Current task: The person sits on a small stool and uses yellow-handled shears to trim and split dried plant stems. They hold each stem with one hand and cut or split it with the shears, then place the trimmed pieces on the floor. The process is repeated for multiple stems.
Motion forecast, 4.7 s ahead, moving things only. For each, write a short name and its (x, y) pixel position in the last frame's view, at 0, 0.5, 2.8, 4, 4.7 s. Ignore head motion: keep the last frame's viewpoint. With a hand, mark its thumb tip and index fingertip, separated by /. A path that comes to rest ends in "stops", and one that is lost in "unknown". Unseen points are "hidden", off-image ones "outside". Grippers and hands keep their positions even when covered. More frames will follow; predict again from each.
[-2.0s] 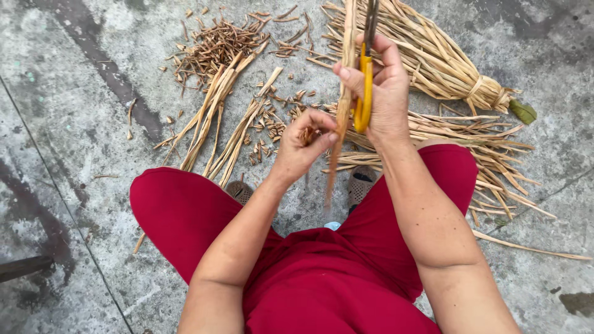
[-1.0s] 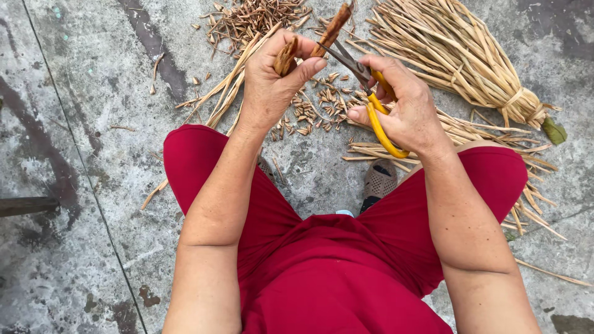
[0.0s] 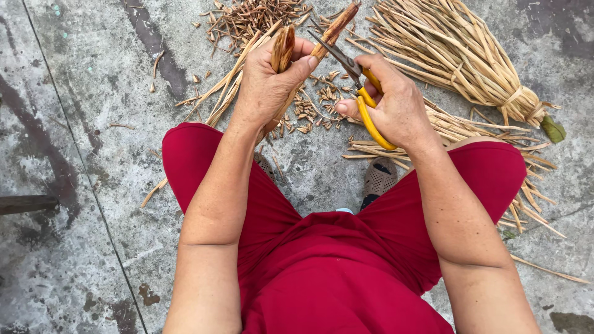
yellow-handled shears: (362, 88) (365, 87) (423, 78) (385, 76) (395, 57)
bunch of brown dried stems: (282, 65) (284, 75) (225, 102) outside (321, 79)
left hand: (314, 62)/(314, 52) (315, 59)/(316, 50) (264, 68)/(260, 70) outside (349, 79)/(352, 69)
right hand: (334, 111)/(357, 62) (334, 103)/(357, 63) (390, 85)/(417, 49) (365, 87)/(376, 57) (361, 71)/(382, 31)

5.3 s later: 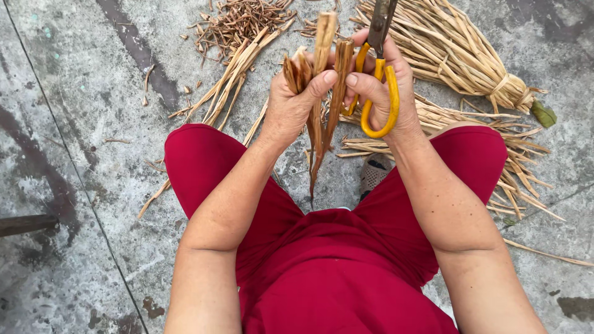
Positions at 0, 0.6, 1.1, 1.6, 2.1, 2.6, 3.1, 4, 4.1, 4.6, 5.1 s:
yellow-handled shears: (378, 63) (349, 87) (339, 93) (336, 89) (365, 64) (386, 60) (397, 59) (336, 94) (335, 94) (334, 91) (347, 65)
bunch of brown dried stems: (316, 93) (300, 89) (295, 91) (295, 90) (303, 80) (328, 94) (302, 86) (285, 88) (286, 89) (284, 85) (288, 73)
left hand: (331, 77)/(332, 65) (311, 65)/(305, 52) (305, 61)/(303, 52) (302, 56)/(300, 50) (317, 63)/(315, 57) (336, 97)/(352, 78) (335, 83)/(327, 69) (297, 56)/(295, 50) (297, 57)/(295, 52) (294, 53)/(293, 49) (297, 43)/(301, 26)
right hand: (350, 78)/(358, 40) (320, 107)/(340, 53) (304, 114)/(330, 63) (306, 103)/(326, 68) (328, 68)/(348, 40) (348, 66)/(369, 34) (357, 57)/(385, 26) (306, 108)/(332, 59) (304, 108)/(331, 59) (301, 105)/(331, 69) (316, 80)/(334, 43)

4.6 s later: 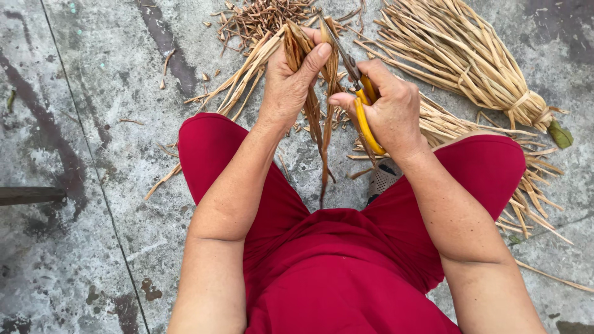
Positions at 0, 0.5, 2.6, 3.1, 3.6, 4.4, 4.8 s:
yellow-handled shears: (360, 93) (375, 68) hidden (402, 114) (451, 110) (419, 122) (407, 85)
bunch of brown dried stems: (311, 82) (314, 70) hidden hidden hidden hidden hidden
bunch of pale dried stems: (275, 114) (275, 114) (275, 114) (275, 114) (275, 114) (276, 121) (256, 61)
left hand: (324, 50)/(324, 47) (327, 41)/(332, 24) unknown
right hand: (326, 103)/(359, 70) (342, 80)/(365, 45) unknown

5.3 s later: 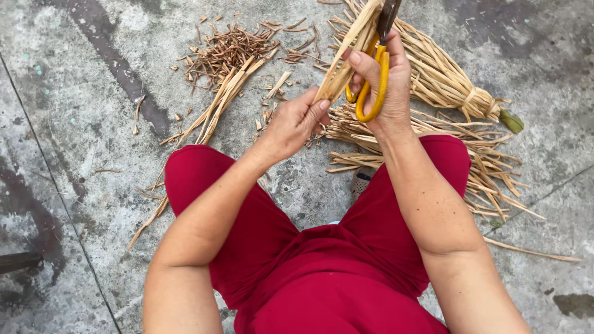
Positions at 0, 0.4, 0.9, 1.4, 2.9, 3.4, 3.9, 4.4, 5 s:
yellow-handled shears: (379, 54) (370, 56) (343, 78) (369, 95) (351, 110) (354, 107) (345, 111) (355, 103) (352, 99)
bunch of pale dried stems: (342, 65) (343, 79) (326, 99) (272, 96) (266, 104) (260, 101) (254, 104) (262, 107) (274, 109)
left hand: (328, 103)/(330, 105) (330, 130)/(334, 114) (334, 109)/(334, 82) (283, 79)/(286, 73) (272, 82)/(282, 84) (279, 89)/(280, 81) (262, 81)/(272, 78) (288, 100)/(290, 93) (292, 103)/(302, 99)
right hand: (353, 55)/(370, 37) (344, 63)/(361, 40) (323, 90)/(336, 59) (342, 108)/(353, 71) (328, 125)/(340, 102) (329, 128)/(339, 92) (320, 129)/(331, 100) (330, 122)/(340, 87) (332, 112)/(338, 96)

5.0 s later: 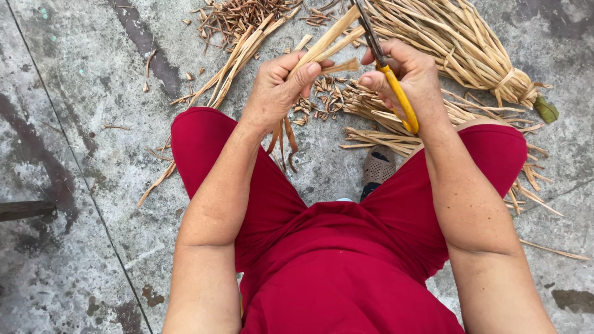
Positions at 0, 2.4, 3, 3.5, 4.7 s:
yellow-handled shears: (383, 68) hidden (415, 107) (413, 108) (414, 102)
left hand: (317, 67)/(328, 64) (260, 83)/(256, 62) (386, 168)/(375, 162) (403, 127)/(395, 137) (397, 121)/(392, 132)

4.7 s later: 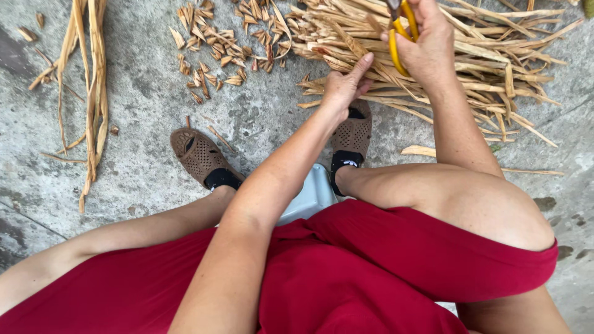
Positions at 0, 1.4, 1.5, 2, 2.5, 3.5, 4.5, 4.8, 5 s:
yellow-handled shears: (397, 19) (382, 57) (388, 56) (435, 33) outside (317, 135) (253, 159) (247, 148) (238, 161)
pair of long dried stems: (95, 93) (95, 93) (100, 75) outside (23, 34) (221, 147) (190, 125) stops
left hand: (372, 51)/(366, 60) outside outside outside outside (241, 151)/(254, 110) (140, 117)/(149, 90) (147, 118)/(155, 105) (139, 122)/(151, 114)
right hand: (382, 33)/(396, 2) (369, 65)/(381, 35) (375, 65)/(388, 36) (419, 41)/(437, 5) (530, 48)/outside (253, 166)/(288, 58) (210, 196)/(206, 95) (200, 185)/(207, 88) (188, 201)/(198, 109)

